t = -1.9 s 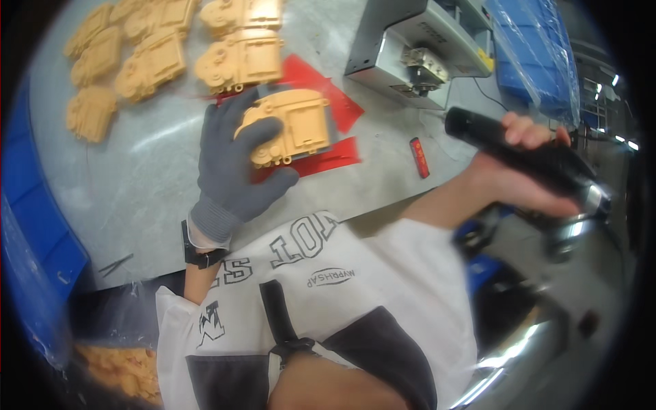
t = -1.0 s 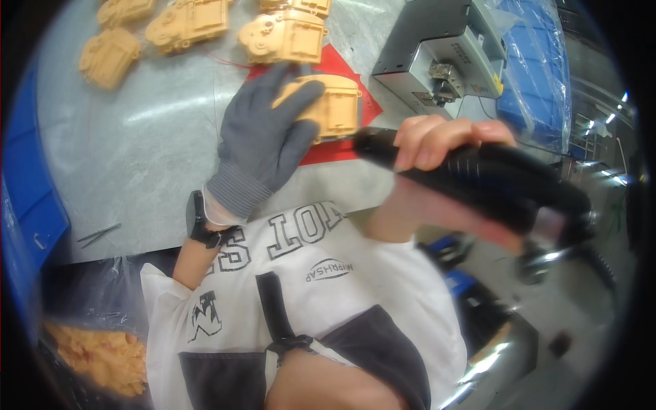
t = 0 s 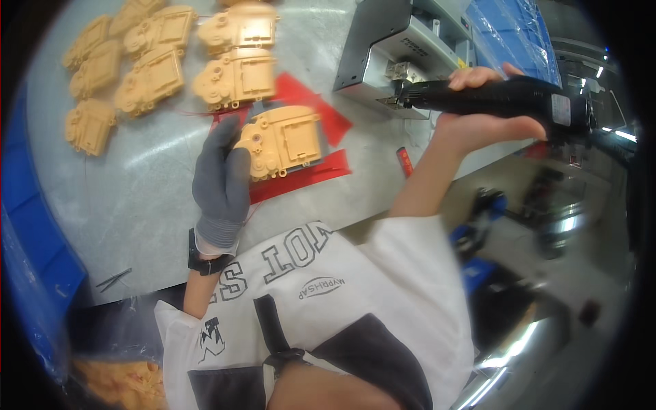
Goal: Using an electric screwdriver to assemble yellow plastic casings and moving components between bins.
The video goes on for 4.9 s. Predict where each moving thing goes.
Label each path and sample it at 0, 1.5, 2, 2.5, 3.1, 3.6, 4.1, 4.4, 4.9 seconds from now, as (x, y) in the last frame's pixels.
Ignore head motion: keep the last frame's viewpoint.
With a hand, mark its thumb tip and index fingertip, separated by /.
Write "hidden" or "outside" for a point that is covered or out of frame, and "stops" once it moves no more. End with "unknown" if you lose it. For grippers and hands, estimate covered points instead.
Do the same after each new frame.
black electric screwdriver: (497, 100) (337, 198) (345, 207) (486, 97) (399, 92) (365, 84) (332, 82) (383, 54) (485, 130)
yellow plastic casing: (279, 141) (265, 138) (268, 137) (275, 138) (272, 140) (271, 139) (262, 141) (276, 132) outside
left hand: (238, 150)/(231, 122) (240, 143)/(238, 121) (242, 143)/(239, 119) (241, 148)/(239, 120) (246, 150)/(241, 115) (247, 152)/(241, 120) (251, 149)/(239, 113) (271, 142)/(249, 103) unknown
right hand: (550, 169)/(510, 66) (416, 307)/(307, 140) (427, 305)/(323, 150) (549, 150)/(505, 70) (503, 216)/outside (499, 210)/outside (453, 228)/(285, 12) (497, 143)/(372, 6) (551, 193)/(521, 88)

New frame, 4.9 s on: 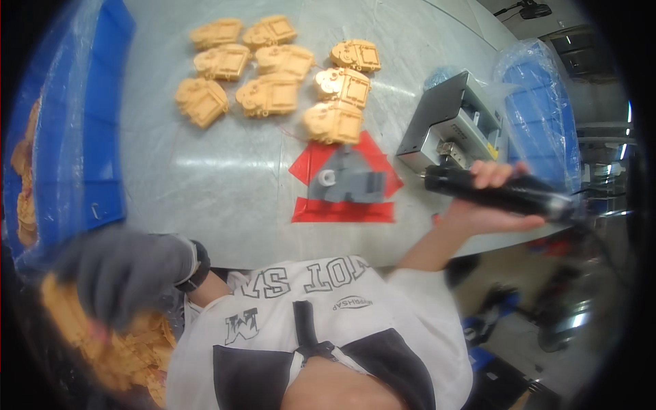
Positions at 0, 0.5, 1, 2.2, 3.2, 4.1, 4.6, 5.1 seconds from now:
black electric screwdriver: (499, 192) (464, 98) (479, 108) (530, 183) (537, 194) (517, 178) (469, 234) (447, 210)
yellow plastic casing: (333, 122) (333, 122) (333, 122) (333, 122) (356, 186) stops
yellow plastic casing: (342, 86) (342, 86) (342, 86) (306, 89) (284, 132) stops
yellow plastic casing: (355, 55) (355, 55) (355, 55) (341, 47) (280, 95) stops
yellow plastic casing: (285, 60) (285, 60) (290, 69) (229, 153) stops
yellow plastic casing: (221, 61) (221, 61) (205, 69) (182, 142) stops
yellow plastic casing: (215, 33) (215, 33) (212, 35) (174, 96) stops
yellow plastic casing: (270, 31) (270, 31) (272, 36) (221, 100) stops
left hand: (82, 272)/(68, 275) (251, 67)/(213, 33) (287, 66)/(268, 32) (356, 95)/(356, 58) (362, 210)/(394, 160) (376, 203)/(387, 161) (345, 179)/(344, 151) (333, 178)/(339, 152)
right hand: (545, 236)/(525, 162) (507, 108)/(460, 73) (530, 126)/(489, 81) (570, 247)/(569, 175) (573, 258)/(571, 188) (548, 217)/(529, 157) (501, 306)/(489, 191) (476, 288)/(451, 175)

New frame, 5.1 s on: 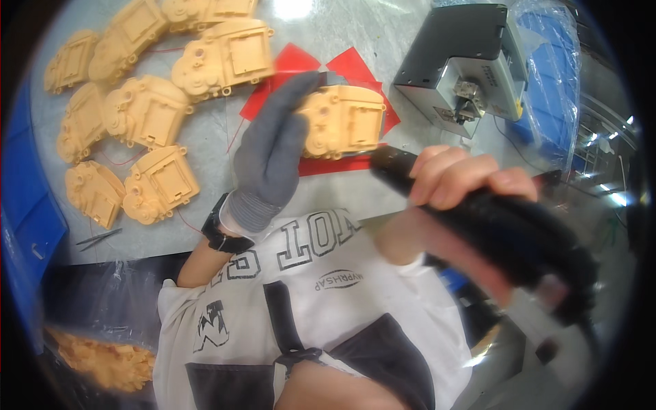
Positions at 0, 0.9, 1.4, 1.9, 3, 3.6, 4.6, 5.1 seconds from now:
black electric screwdriver: (487, 220) (527, 189) (459, 256) (450, 251) (521, 205) (490, 152) (493, 120) (544, 226)
yellow plastic casing: (341, 122) (336, 122) (340, 120) (343, 121) (342, 118) (353, 130) (353, 128) (349, 123)
left hand: (304, 122)/(313, 81) (289, 112)/(308, 80) (292, 112)/(311, 83) (280, 101)/(307, 76) (341, 137)/(323, 83) (338, 141)/(322, 85) (343, 142)/(319, 79) (328, 132)/(311, 86)
right hand: (494, 321)/(512, 180) (548, 259)/(558, 159) (479, 344)/(514, 232) (458, 323)/(459, 202) (525, 315)/(588, 156) (551, 289)/(556, 90) (551, 253)/(518, 51) (560, 302)/(596, 231)

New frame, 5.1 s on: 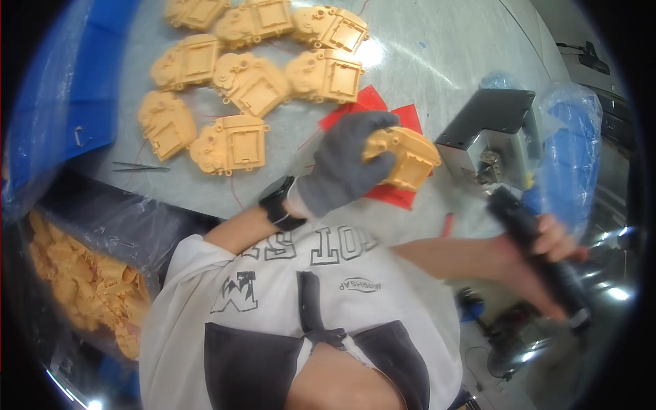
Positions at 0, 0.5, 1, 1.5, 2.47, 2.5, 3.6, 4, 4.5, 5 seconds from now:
black electric screwdriver: (540, 256) (530, 250) (533, 262) (531, 281) (501, 252) (501, 251) (495, 234) (547, 233) (511, 237) (513, 171)
yellow plastic casing: (324, 77) (324, 77) (334, 75) (396, 152) (403, 156) (403, 156) (407, 157) (403, 158) (400, 154) (397, 156)
left hand: (391, 154)/(388, 118) (233, 193)/(278, 102) (334, 97)/(348, 55) (387, 176)/(417, 140) (387, 151)/(401, 123) (387, 151)/(402, 124) (387, 156)/(405, 127) (387, 153)/(402, 121) (382, 148)/(398, 122) (380, 145)/(395, 121)
right hand: (553, 327)/(585, 252) (544, 331)/(581, 250) (537, 341)/(574, 268) (537, 348)/(571, 281) (502, 333)/(535, 221) (501, 329)/(532, 216) (496, 312)/(517, 200) (555, 294)/(572, 214) (521, 321)/(557, 207) (533, 265)/(535, 123)

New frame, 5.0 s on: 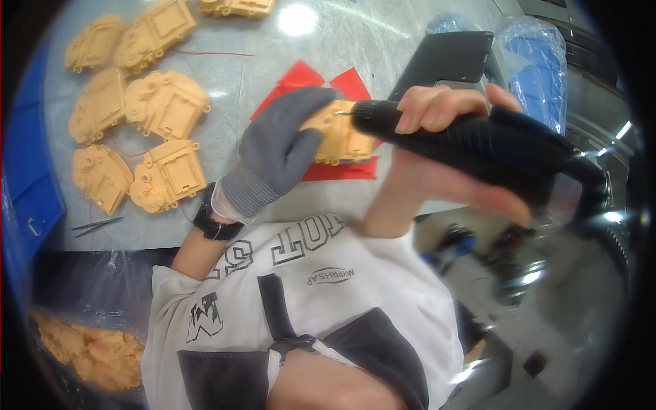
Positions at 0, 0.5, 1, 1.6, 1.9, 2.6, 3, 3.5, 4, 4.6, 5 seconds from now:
black electric screwdriver: (482, 143) (466, 127) (527, 208) (486, 221) (450, 234) (435, 217) (463, 189) (481, 220) (471, 203) (474, 202) (524, 194)
yellow plastic casing: (336, 133) (329, 133) (352, 134) (339, 129) (337, 131) (337, 131) (340, 129) (227, 206) hidden hidden hidden
yellow plastic casing: (236, 5) (236, 5) (236, 5) (236, 5) (236, 5) (236, 5) (236, 5) (236, 5) outside (343, 129) (337, 131)
left hand: (313, 127)/(325, 94) (307, 131)/(319, 96) (312, 127)/(332, 102) (302, 122)/(319, 99) (308, 119)/(319, 96) (306, 123)/(319, 97) (334, 136)/(318, 80) (173, 200)/(157, 131) (246, 23)/outside (340, 161)/(362, 103) (333, 170)/(344, 95)
right hand: (514, 249)/(508, 81) (516, 231)/(484, 64) (539, 267)/(555, 174) (504, 290)/(526, 188) (459, 311)/(477, 185) (431, 304)/(428, 173) (509, 258)/(511, 164) (511, 266)/(517, 191) (504, 244)/(499, 177) (509, 241)/(503, 188) (541, 253)/(549, 175)

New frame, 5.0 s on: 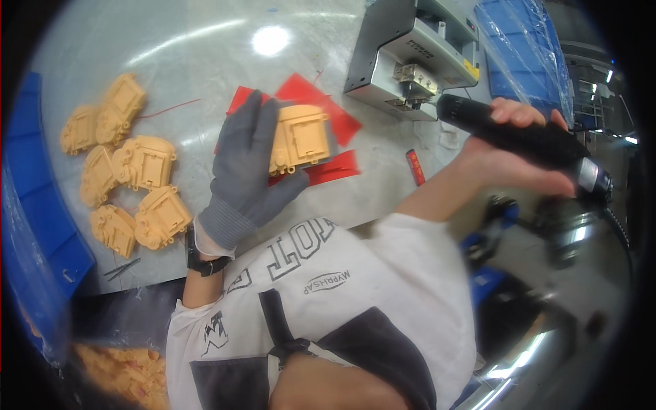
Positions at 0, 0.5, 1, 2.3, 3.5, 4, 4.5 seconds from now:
black electric screwdriver: (525, 141) (463, 191) (424, 184) (395, 228) (497, 180) (485, 157) (397, 84)
left hand: (301, 176)/(279, 103) (271, 138)/(269, 105) (276, 142)/(270, 108) (254, 135)/(262, 109) (253, 138)/(264, 113) (258, 138)/(257, 113) (257, 136)/(254, 111)
right hand: (565, 212)/(549, 108) (520, 281)/(517, 134) (469, 293)/(438, 128) (464, 338)/(456, 196) (541, 275)/(535, 151) (541, 239)/(514, 95) (520, 201)/outside

